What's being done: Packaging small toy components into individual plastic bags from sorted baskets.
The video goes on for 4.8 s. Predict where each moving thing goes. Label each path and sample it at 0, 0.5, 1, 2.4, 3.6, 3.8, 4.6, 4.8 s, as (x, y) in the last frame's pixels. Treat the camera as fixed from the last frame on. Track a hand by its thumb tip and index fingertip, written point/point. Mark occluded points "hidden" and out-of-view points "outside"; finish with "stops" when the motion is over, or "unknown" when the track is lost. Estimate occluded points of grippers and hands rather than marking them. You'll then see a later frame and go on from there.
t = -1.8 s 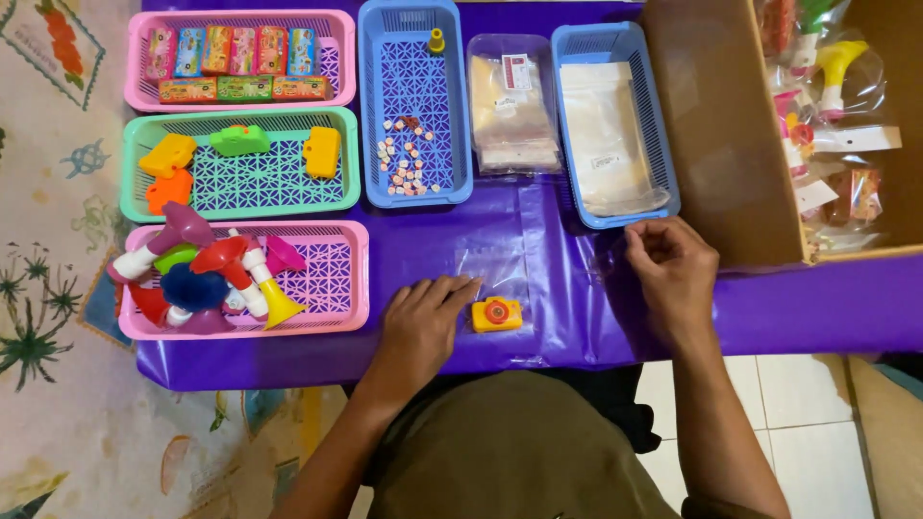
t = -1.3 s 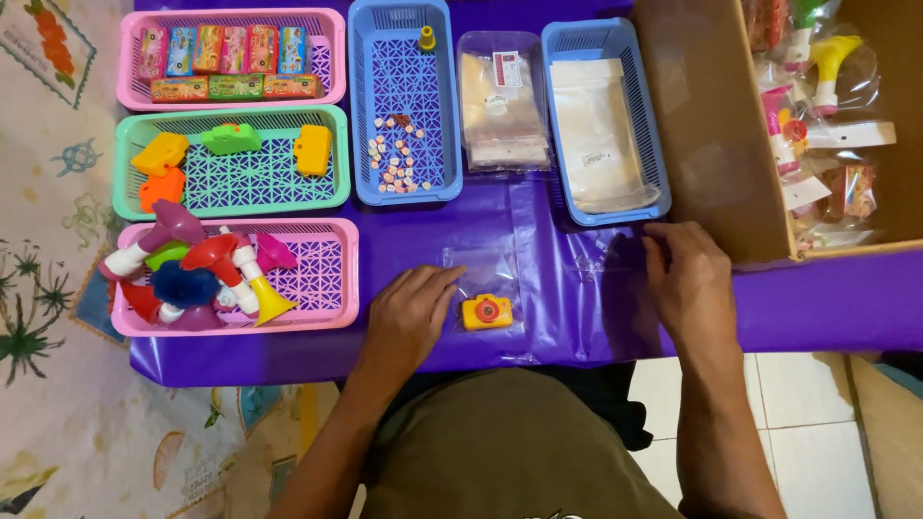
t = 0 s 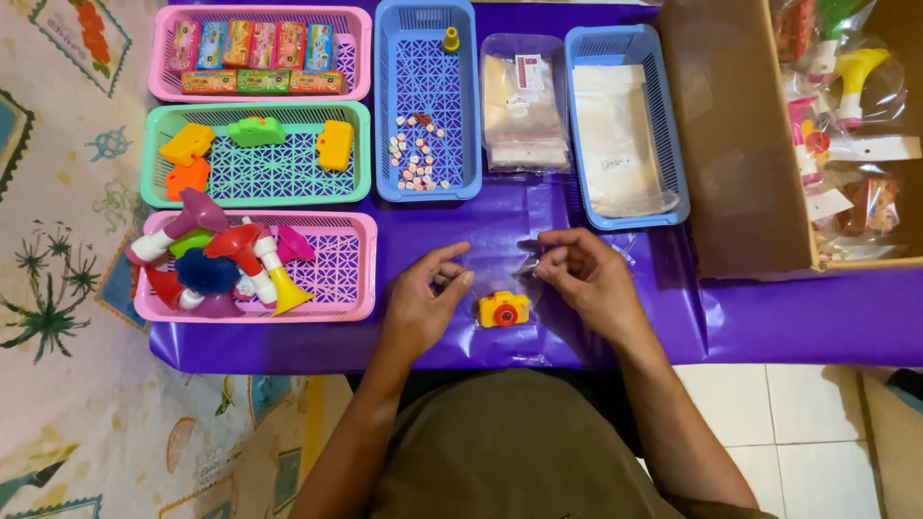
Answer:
yellow toy camera in clear plastic bag: (503, 304) (500, 308) (501, 305) (504, 323) (508, 315) stops
left hand: (467, 277)/(467, 247) (484, 282)/(484, 273) (478, 277)/(478, 254) (472, 284)/(474, 251) (471, 281)/(478, 278) (467, 280)/(474, 280) (466, 277)/(464, 286) (470, 275)/(461, 288)
right hand: (537, 271)/(542, 235) (515, 288)/(521, 245) (519, 275)/(522, 246) (529, 294)/(521, 259) (537, 275)/(528, 274) (541, 278)/(529, 278) (535, 283)/(526, 286) (534, 284)/(527, 286)

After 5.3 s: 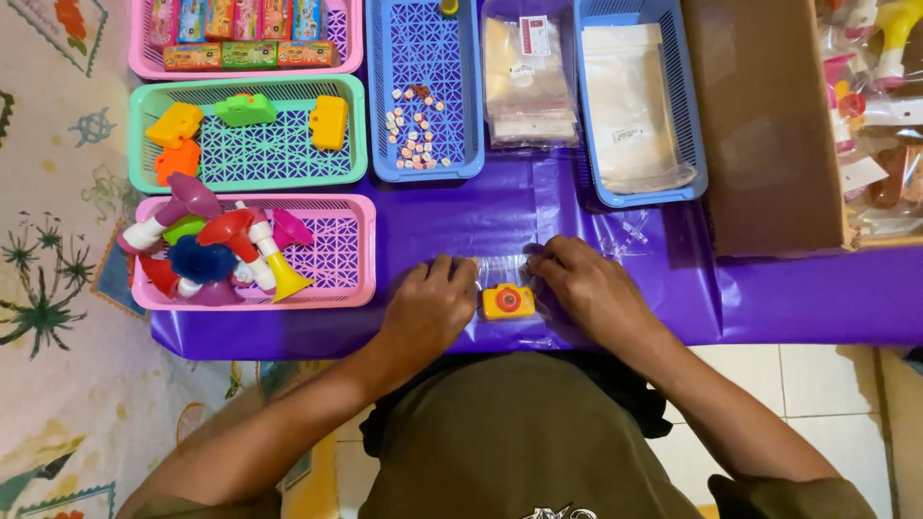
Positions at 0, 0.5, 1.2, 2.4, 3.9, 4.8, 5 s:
yellow toy camera in clear plastic bag: (508, 296) (508, 298) (509, 298) (510, 301) (542, 281) (646, 257) outside
left hand: (467, 275)/(461, 279) (464, 280)/(468, 273) (472, 286)/(489, 277) (459, 291)/(483, 283) (533, 301)/(529, 266) (538, 282)/(538, 243) (532, 274)/(538, 249)
right hand: (540, 273)/(534, 271) (552, 277)/(538, 273) (557, 278)/(535, 273) (546, 278)/(526, 275) (543, 296)/(555, 261) (629, 285)/(669, 234) (916, 180)/outside

